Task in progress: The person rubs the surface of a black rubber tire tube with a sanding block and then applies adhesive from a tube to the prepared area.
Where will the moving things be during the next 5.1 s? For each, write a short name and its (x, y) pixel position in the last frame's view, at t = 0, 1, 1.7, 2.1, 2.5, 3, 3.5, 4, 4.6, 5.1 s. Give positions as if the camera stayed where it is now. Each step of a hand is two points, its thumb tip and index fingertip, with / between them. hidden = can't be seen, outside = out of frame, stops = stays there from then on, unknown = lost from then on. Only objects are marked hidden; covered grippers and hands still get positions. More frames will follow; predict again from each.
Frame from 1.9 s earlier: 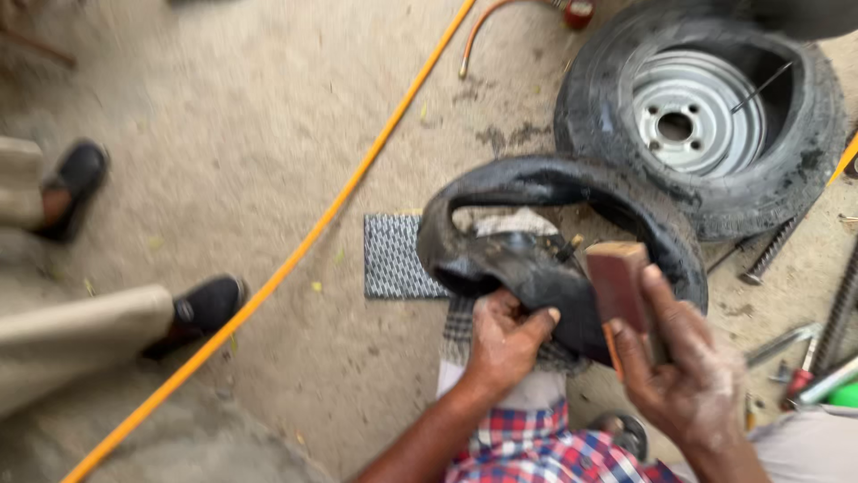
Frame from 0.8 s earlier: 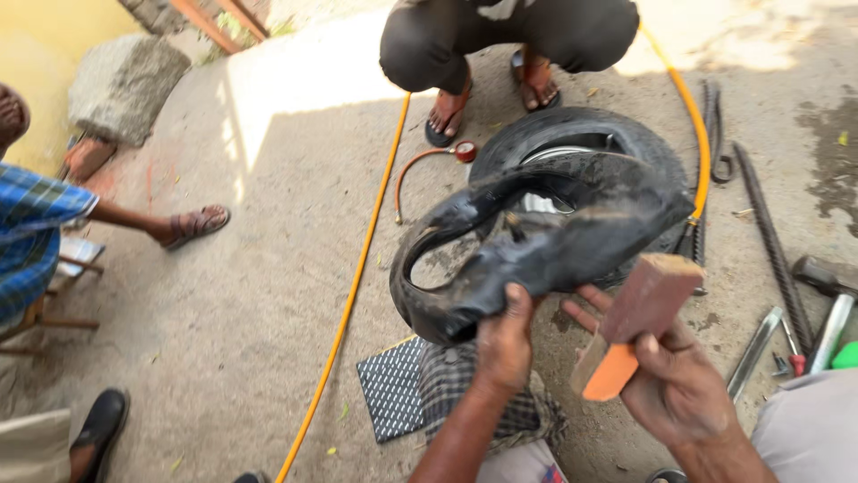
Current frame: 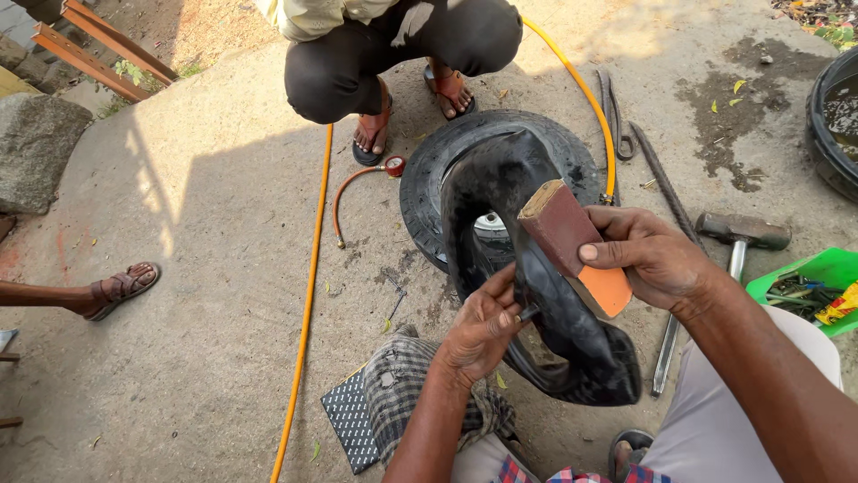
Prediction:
black rubber inner tube: (543, 275) (497, 291) (525, 298) (542, 314) (555, 298) (557, 301) (556, 302) (555, 309) (560, 315) (561, 303)
maroon and orange sanding block: (574, 248) (619, 348) (635, 350) (649, 382) (654, 383) (652, 363) (638, 289) (681, 293) (665, 361) (683, 390)
left hand: (507, 314)/(519, 272) (527, 311)/(519, 297) (561, 320)/(567, 311) (565, 322)/(574, 322) (597, 328)/(599, 322) (612, 334)/(608, 329) (621, 344)/(612, 331) (618, 338)/(610, 324) (613, 345)/(610, 336) (619, 346)/(608, 327)
right hand: (586, 245)/(555, 224) (618, 351)/(612, 339) (637, 354)/(652, 320) (647, 368)/(655, 345) (651, 400)/(685, 346) (644, 378)/(666, 321) (645, 321)/(662, 265) (673, 319)/(692, 278) (648, 367)/(680, 309) (698, 416)/(717, 368)

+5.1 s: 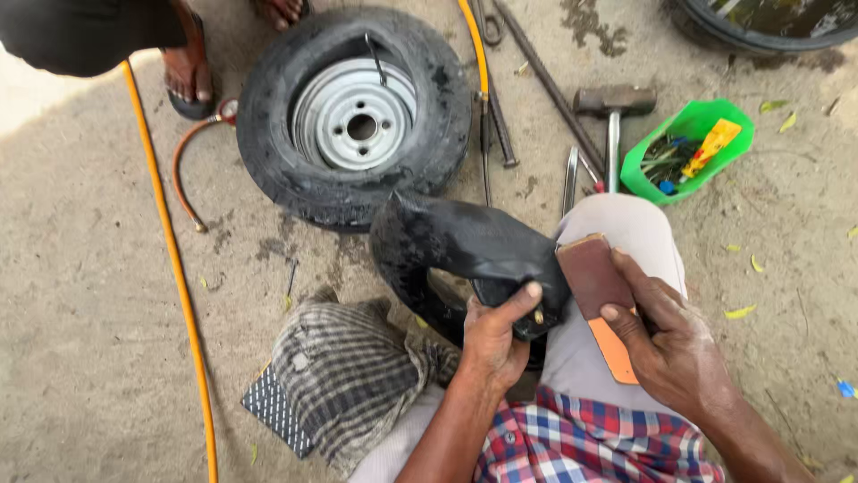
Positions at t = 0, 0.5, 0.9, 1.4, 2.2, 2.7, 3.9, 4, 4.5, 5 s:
maroon and orange sanding block: (603, 302) (628, 317) (630, 317) (595, 313) (603, 285) (590, 312) (579, 286) (558, 219) (595, 245) (578, 316)
left hand: (537, 288)/(523, 264) (521, 268)/(531, 262) (527, 277)/(533, 265) (522, 275)/(537, 266) (531, 275)/(534, 256) (540, 278)/(550, 269) (531, 277)/(545, 269) (532, 276)/(549, 269) (520, 274)/(532, 257) (526, 271)/(533, 257)
right hand: (620, 326)/(633, 272) (647, 327)/(615, 285) (654, 314)/(620, 280) (587, 356)/(600, 302) (582, 298)/(596, 248) (569, 335)/(581, 289) (563, 314)/(566, 269) (564, 264)/(572, 216) (570, 281)/(577, 230) (570, 314)/(570, 271)

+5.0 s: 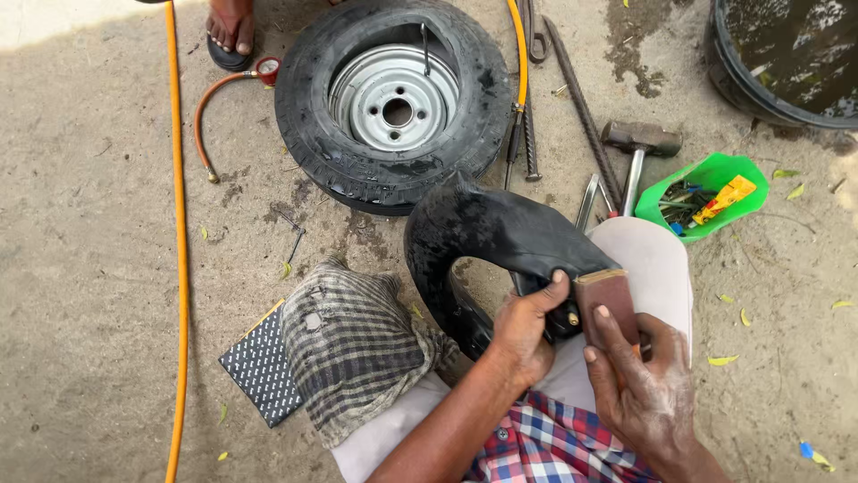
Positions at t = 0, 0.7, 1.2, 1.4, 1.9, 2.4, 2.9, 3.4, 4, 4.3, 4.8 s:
black rubber inner tube: (503, 241) (502, 255) (503, 240) (485, 237) (502, 243) (505, 239) (518, 237) (522, 230) (526, 226) (536, 227) (522, 234)
maroon and orange sanding block: (610, 319) (626, 239) (634, 285) (579, 256) (628, 220) (640, 280) (643, 271) (603, 219) (654, 277) (668, 213) (661, 266)
left hand: (560, 273)/(564, 261) (558, 278)/(567, 265) (555, 276)/(568, 266) (548, 272)/(567, 268) (555, 280)/(564, 264) (562, 285)/(569, 270) (560, 297)/(559, 267) (573, 299)/(573, 264) (569, 290)/(575, 272) (575, 296)/(580, 270) (566, 294)/(579, 283)
right hand: (600, 318)/(609, 275) (608, 291)/(620, 250) (603, 309)/(610, 267) (580, 303)/(580, 263) (607, 264)/(621, 222) (610, 279)/(632, 229) (632, 309)/(651, 270) (606, 269)/(623, 224) (629, 297)/(643, 253) (647, 254)/(670, 211) (637, 291)/(652, 250)

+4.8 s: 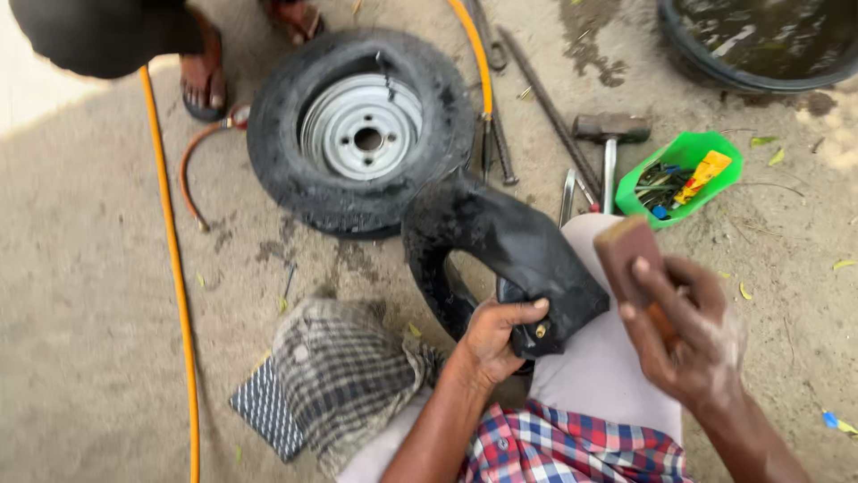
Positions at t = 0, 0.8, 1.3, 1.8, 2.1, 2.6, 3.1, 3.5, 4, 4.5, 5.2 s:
black rubber inner tube: (499, 248) (491, 260) (484, 253) (469, 264) (464, 255) (462, 260) (452, 277) (440, 270) (434, 274) (445, 268) (440, 258)
maroon and orange sanding block: (634, 272) (631, 273) (586, 320) (577, 294) (570, 316) (572, 250) (587, 224) (546, 215) (567, 264) (562, 296) (552, 303)
left hand: (546, 305)/(561, 292) (534, 306)/(547, 287) (525, 295)/(535, 280) (524, 294)/(524, 273) (522, 293)/(515, 263) (524, 297)/(511, 267) (498, 290)/(493, 260) (492, 292)/(483, 263) (499, 290)/(486, 263) (510, 286)/(497, 261) (506, 291)/(496, 262)
right hand: (614, 298)/(622, 258) (606, 308)/(625, 265) (578, 330)/(592, 280) (563, 322)/(571, 276) (562, 312)/(574, 259) (559, 272)/(570, 224) (569, 260)/(589, 207) (538, 261)/(553, 215) (552, 277)/(566, 228) (545, 308)/(558, 259) (542, 306)/(554, 254)

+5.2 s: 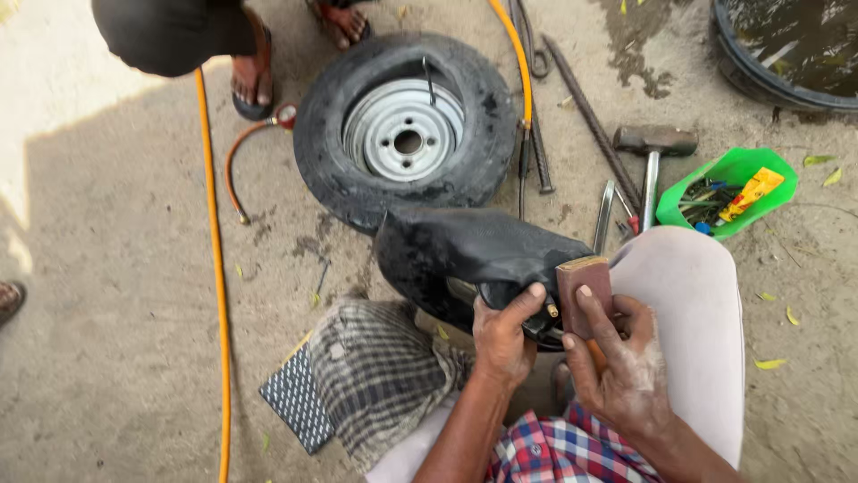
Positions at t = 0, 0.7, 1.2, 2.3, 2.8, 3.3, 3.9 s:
black rubber inner tube: (476, 262) (490, 270) (499, 266) (500, 278) (497, 267) (500, 282) (510, 273)
maroon and orange sanding block: (587, 309) (627, 274) (613, 319) (646, 261) (612, 317) (614, 272) (647, 246)
left hand: (540, 296)/(530, 268) (536, 314)/(534, 279) (550, 316)/(546, 280) (561, 317)/(554, 281) (562, 319)/(552, 288) (563, 328)/(553, 295) (576, 332)/(565, 295)
right hand: (577, 312)/(591, 260) (608, 318)/(628, 274) (596, 318)/(614, 267) (623, 285)/(656, 236) (597, 330)/(610, 285) (603, 302)/(607, 261) (637, 280)/(647, 240)

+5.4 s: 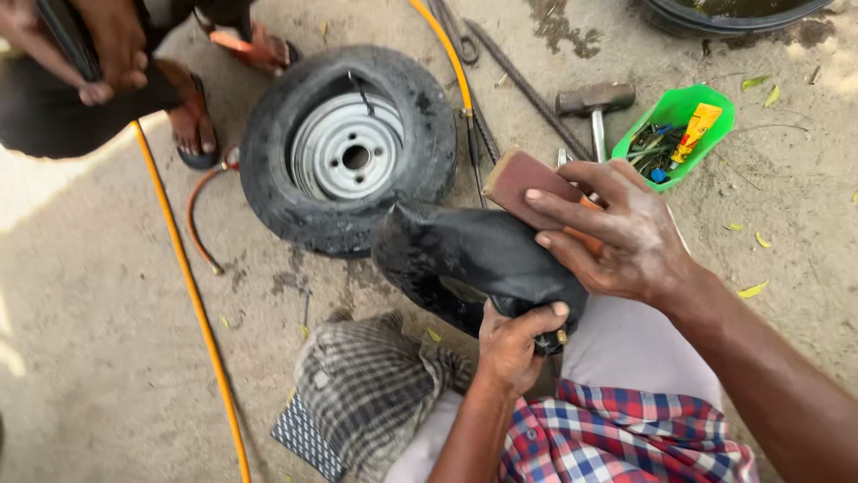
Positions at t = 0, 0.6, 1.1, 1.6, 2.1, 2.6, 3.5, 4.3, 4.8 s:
black rubber inner tube: (476, 262) (472, 252) (463, 257) (451, 261) (458, 258) (462, 263) (452, 259) (444, 254) (443, 262)
maroon and orange sanding block: (539, 201) (608, 238) (583, 255) (541, 233) (561, 181) (597, 246) (556, 277) (550, 270) (542, 250)
left hand: (557, 312)/(546, 280) (546, 304)/(533, 270) (538, 298)/(524, 271) (538, 294)/(526, 267) (537, 294)/(523, 269) (535, 284)/(523, 263) (522, 281)/(508, 256) (514, 276)/(501, 253) (517, 275)/(508, 255)
right hand: (560, 253)/(548, 215) (588, 268)/(586, 230) (576, 273)/(567, 233) (564, 276)/(554, 239) (554, 231)/(565, 183) (580, 265)/(593, 215) (551, 298)/(545, 258) (540, 292)/(535, 248) (541, 279)/(536, 240)

